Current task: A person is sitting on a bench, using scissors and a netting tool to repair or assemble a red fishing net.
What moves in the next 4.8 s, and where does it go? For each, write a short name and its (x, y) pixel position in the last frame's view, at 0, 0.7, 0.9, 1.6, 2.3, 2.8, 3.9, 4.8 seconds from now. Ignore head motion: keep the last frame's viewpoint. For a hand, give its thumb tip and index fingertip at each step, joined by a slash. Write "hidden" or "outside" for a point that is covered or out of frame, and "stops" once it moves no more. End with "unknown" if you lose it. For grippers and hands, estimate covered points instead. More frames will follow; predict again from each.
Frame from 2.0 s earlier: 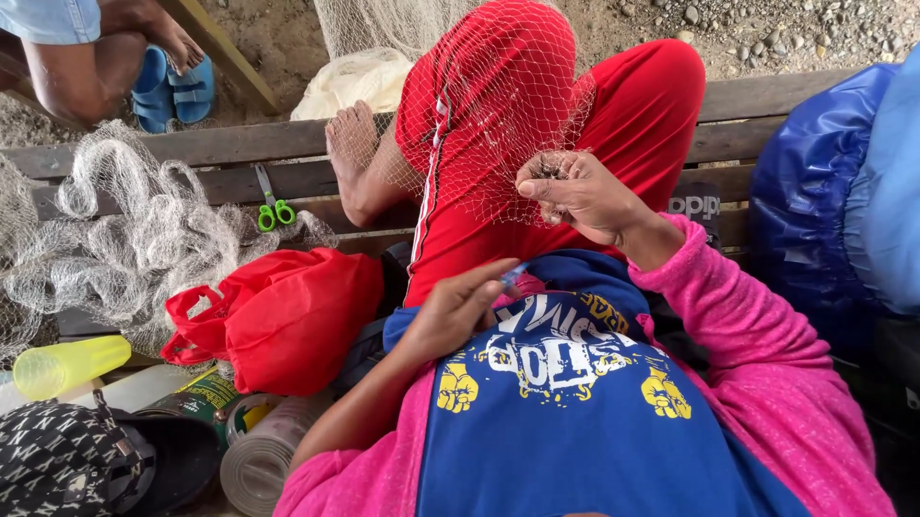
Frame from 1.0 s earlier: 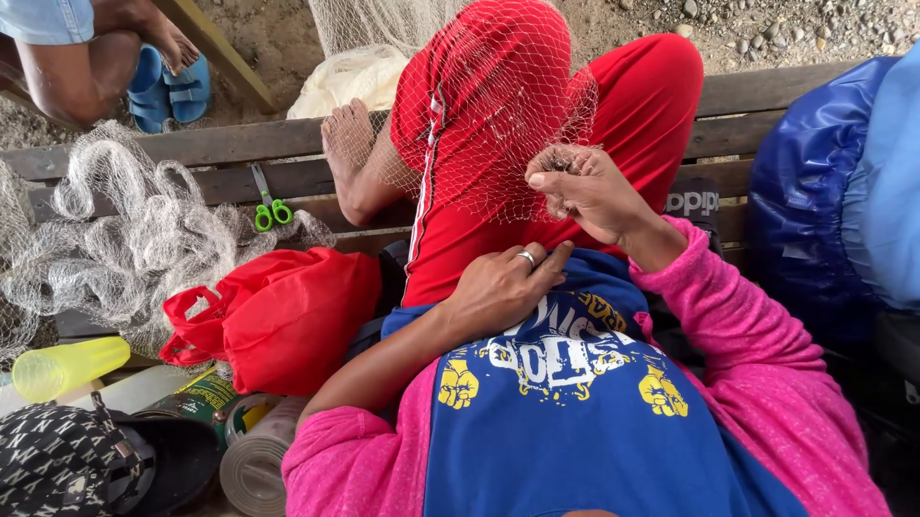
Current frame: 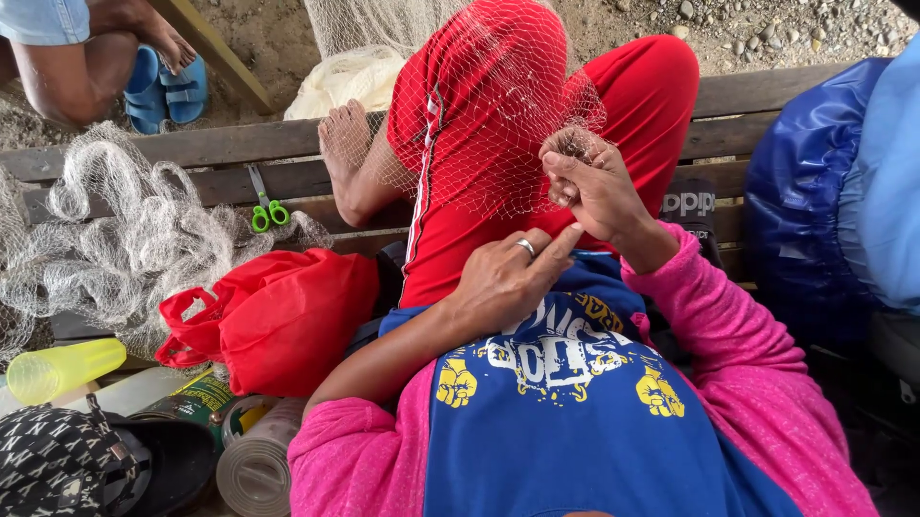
blue netting needle: hidden (497, 175) (497, 176) (530, 161) (677, 275) (707, 307) (735, 371) (494, 187)
left hand: (566, 261)/(580, 226) (477, 190)/(497, 170) (472, 193)/(491, 172) (524, 175)/(533, 149) (665, 260)/(688, 269) (693, 288)/(712, 306) (734, 350)/(741, 372) (471, 208)/(488, 185)
right hand: (545, 158)/(543, 153) (532, 161)/(536, 160) (533, 159)/(537, 160) (515, 176)/(526, 172) (526, 173)/(525, 164) (516, 170)/(521, 159) (522, 165)/(522, 164) (519, 178)/(515, 178)

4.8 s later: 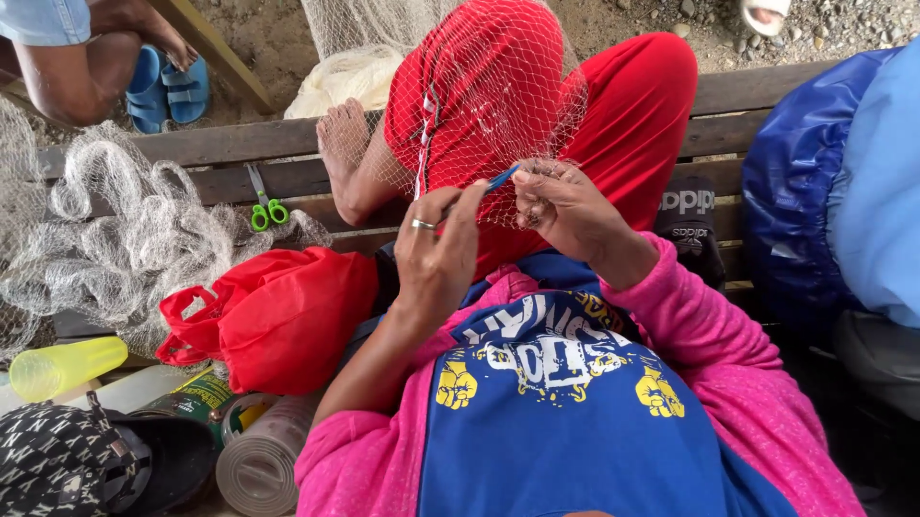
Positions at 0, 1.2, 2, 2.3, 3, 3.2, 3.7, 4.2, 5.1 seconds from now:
blue netting needle: (489, 185) (502, 152) (539, 32) (486, 148) (483, 157) (523, 192) (622, 346) hidden hidden
fine mesh fishing net: (496, 121) (492, 110) (552, 100) (501, 100) (498, 105) (495, 102) (491, 113) stops
left hand: (466, 206)/(483, 183) (481, 165)/(498, 159) (527, 56)/(537, 37) (486, 143)/(490, 140) (489, 153)/(483, 156) (528, 195)/(519, 186) (613, 361)/(630, 361) (600, 323)/(632, 317) (540, 246)/(547, 222)
right hand: (516, 176)/(511, 176) (509, 151)/(507, 155) (508, 147)/(506, 145) (513, 156)/(512, 159) (507, 160)/(504, 163) (504, 170)/(504, 178) (518, 168)/(519, 174) (520, 170)/(519, 171) (514, 181)/(517, 184)

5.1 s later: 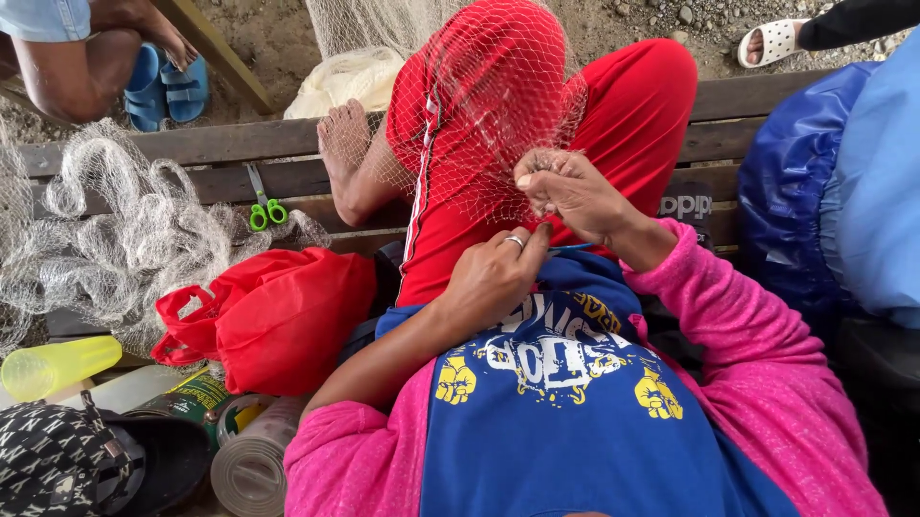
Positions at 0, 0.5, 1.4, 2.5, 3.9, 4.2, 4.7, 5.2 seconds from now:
blue netting needle: hidden (514, 205) (488, 181) (516, 123) (579, 325) (652, 427) (696, 445) (730, 459)
fine mesh fishing net: (496, 119) (496, 118) (496, 111) (496, 98) (493, 115) stops
left hand: (540, 248)/(547, 224) (507, 221)/(502, 177) (470, 197)/(482, 179) (513, 130)/(512, 124) (616, 359)/(617, 353) (640, 429)/(671, 433) (672, 439)/(713, 441) (700, 457)/(751, 453)
right hand: (514, 184)/(518, 186) (526, 180)/(526, 178) (514, 162)/(518, 157) (507, 144)/(505, 143) (517, 169)/(516, 170) (517, 176)/(517, 176) (507, 183)/(514, 187) (513, 175)/(513, 184)

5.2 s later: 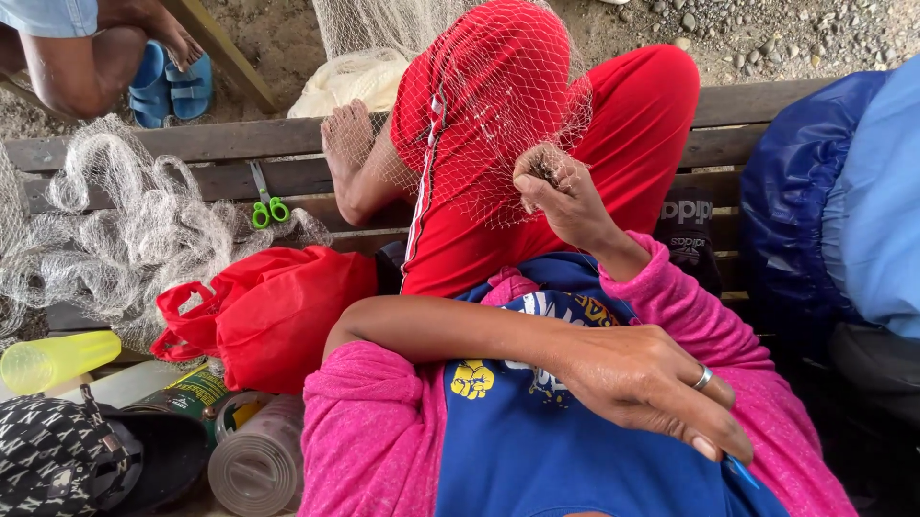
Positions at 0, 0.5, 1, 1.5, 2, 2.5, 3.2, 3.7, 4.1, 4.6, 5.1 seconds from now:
blue netting needle: (730, 462) (745, 445) (506, 200) (333, 42) (313, 47) (318, 65) (814, 333) (512, 167) (519, 161) (549, 149) (374, 56)
fine mesh fishing net: (497, 122) (497, 120) (502, 98) (503, 114) stops
left hand: (701, 460)/(752, 456) (712, 445)/(768, 437) (505, 212)/(528, 200) outside outside outside (759, 331)/(839, 318) (492, 181)/(513, 163) (497, 173)/(520, 159) (546, 151)/(548, 139) (348, 35)/(355, 24)
right hand: (518, 176)/(517, 186) (517, 175)/(521, 182) (607, 148)/(525, 152) (532, 158)/(532, 165) (538, 152)/(537, 154) (542, 150)/(537, 148) (534, 172)/(547, 159) (561, 138)/(548, 146) (559, 140)/(547, 144) (551, 154)/(545, 149) (544, 153)/(541, 149)

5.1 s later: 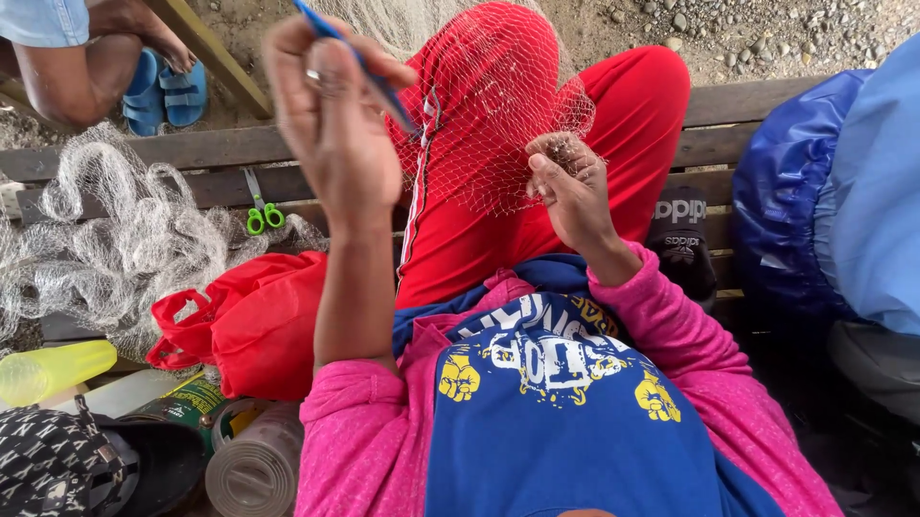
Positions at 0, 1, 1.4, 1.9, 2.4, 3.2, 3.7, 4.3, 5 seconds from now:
blue netting needle: (359, 66) (340, 168) (498, 155) (508, 150) (533, 148) (733, 300) (751, 277) (754, 253) (742, 280)
left hand: (333, 46)/(340, 35) (329, 171)/(319, 143) (488, 163)/(499, 145) (499, 163)/(510, 144) (522, 152)/(530, 145) (755, 301)/(766, 311) (753, 269)/(786, 286) (751, 259)/(789, 261) (734, 287)/(774, 287)
right hand: (534, 157)/(531, 153) (535, 145)/(540, 148) (555, 137)/(549, 140) (552, 141)/(548, 143) (530, 161)/(528, 157) (540, 143)/(530, 146) (538, 147)/(530, 150) (547, 124)/(539, 126) (538, 159)/(534, 156)

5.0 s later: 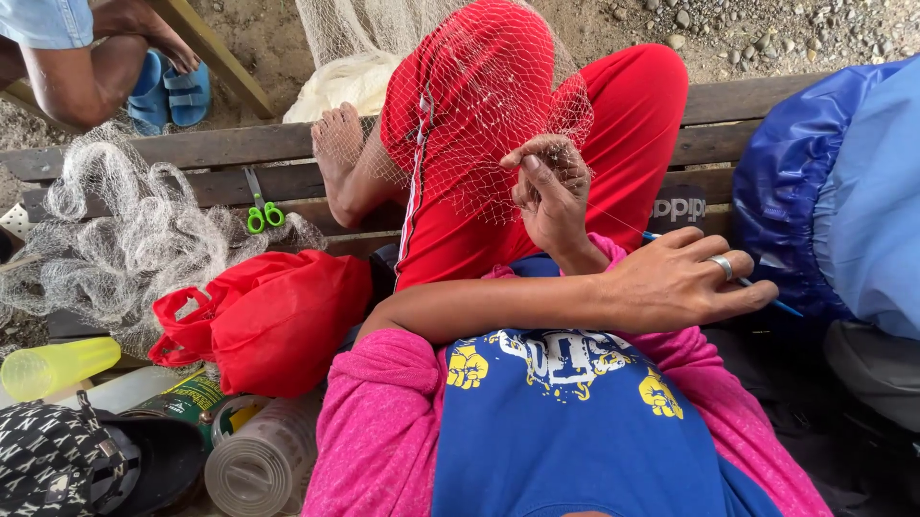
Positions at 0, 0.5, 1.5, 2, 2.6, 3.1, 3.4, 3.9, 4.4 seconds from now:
blue netting needle: (736, 279) (733, 283) (487, 190) (469, 179) (476, 173) (478, 170) (481, 169) (509, 152) (500, 152)
left hand: (728, 286)/(768, 286) (724, 289)/(768, 290) (467, 202)/(483, 183) (448, 190)/(462, 181) (454, 185)/(475, 171) (462, 182)/(478, 166) (464, 181)/(481, 164) (490, 158)/(507, 145) (489, 166)/(495, 150)
right hand: (531, 157)/(527, 155) (512, 181)/(515, 158) (499, 173)/(515, 127) (502, 166)/(519, 125) (508, 160)/(523, 116) (511, 159)/(528, 117) (513, 156)/(533, 113) (517, 152)/(557, 104) (525, 148)/(559, 99)

